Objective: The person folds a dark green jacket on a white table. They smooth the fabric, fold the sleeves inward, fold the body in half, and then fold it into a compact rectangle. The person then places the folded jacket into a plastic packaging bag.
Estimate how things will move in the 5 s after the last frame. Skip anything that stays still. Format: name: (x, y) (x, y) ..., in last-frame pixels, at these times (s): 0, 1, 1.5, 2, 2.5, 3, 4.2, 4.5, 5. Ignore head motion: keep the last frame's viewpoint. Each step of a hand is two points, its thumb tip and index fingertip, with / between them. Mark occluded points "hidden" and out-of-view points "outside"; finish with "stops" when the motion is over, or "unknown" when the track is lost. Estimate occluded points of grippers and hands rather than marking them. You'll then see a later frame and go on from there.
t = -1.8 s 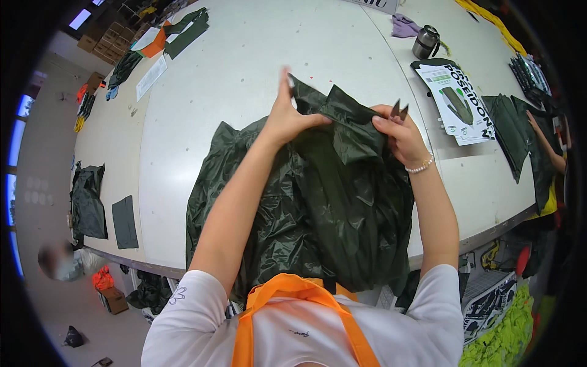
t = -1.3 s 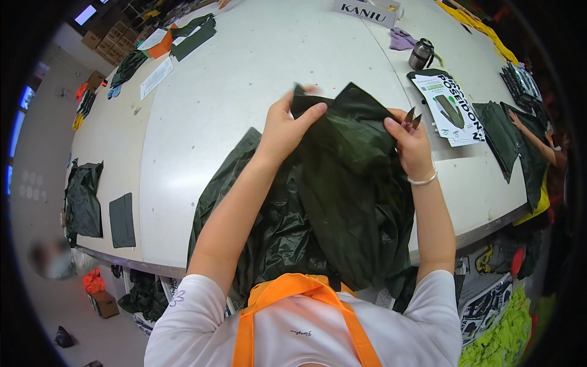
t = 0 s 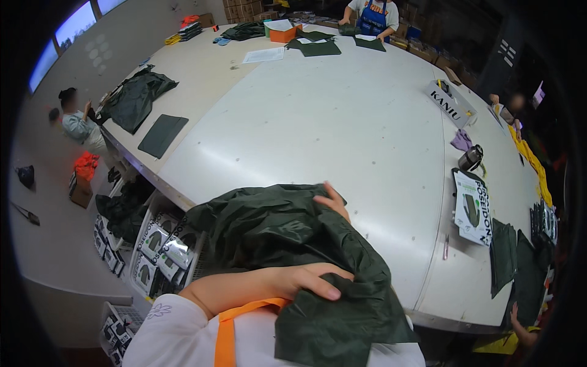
dark green jacket: (298, 252) (264, 358) (285, 223) (311, 139) (298, 171) (287, 184) (288, 179) (288, 182) (288, 186)
left hand: (332, 296)/(358, 291) (122, 264)/(125, 196) unknown

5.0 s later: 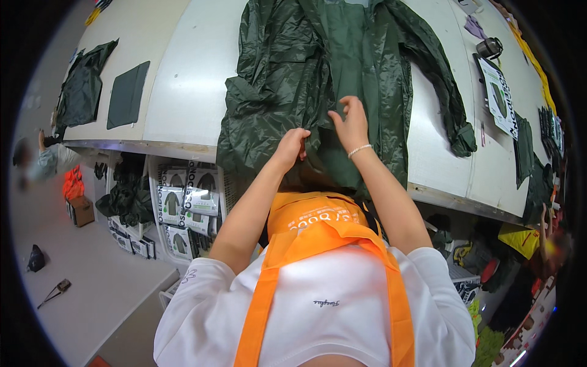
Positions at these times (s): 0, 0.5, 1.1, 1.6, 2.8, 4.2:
dark green jacket: (328, 78) (334, 76) (333, 79) (332, 81) (340, 92) (340, 91)
left hand: (305, 129)/(305, 141) (332, 150)/(329, 184) (299, 122)/(310, 130) (304, 128)/(315, 132) (346, 144)/(345, 147) (338, 144)/(339, 147)
right hand: (331, 108)/(340, 112) (328, 116)/(334, 117) (316, 131)/(322, 115) (316, 134)/(320, 113) (341, 163)/(341, 165) (347, 157)/(346, 157)

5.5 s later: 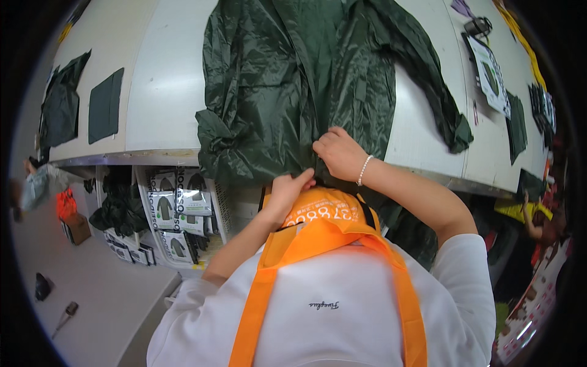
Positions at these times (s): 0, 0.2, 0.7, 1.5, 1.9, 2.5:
dark green jacket: (307, 78) (300, 89) (297, 94) (300, 70) (302, 56) (297, 62)
left hand: (312, 171)/(311, 177) (302, 196)/(300, 199) (302, 213)/(300, 218) (248, 13)/(240, 19) outside (301, 4)/(297, 3)
right hand: (329, 159)/(323, 152) (318, 110)/(318, 108) (308, 83)/(307, 81) (334, 43)/(337, 40) outside (304, 88)/(306, 82)

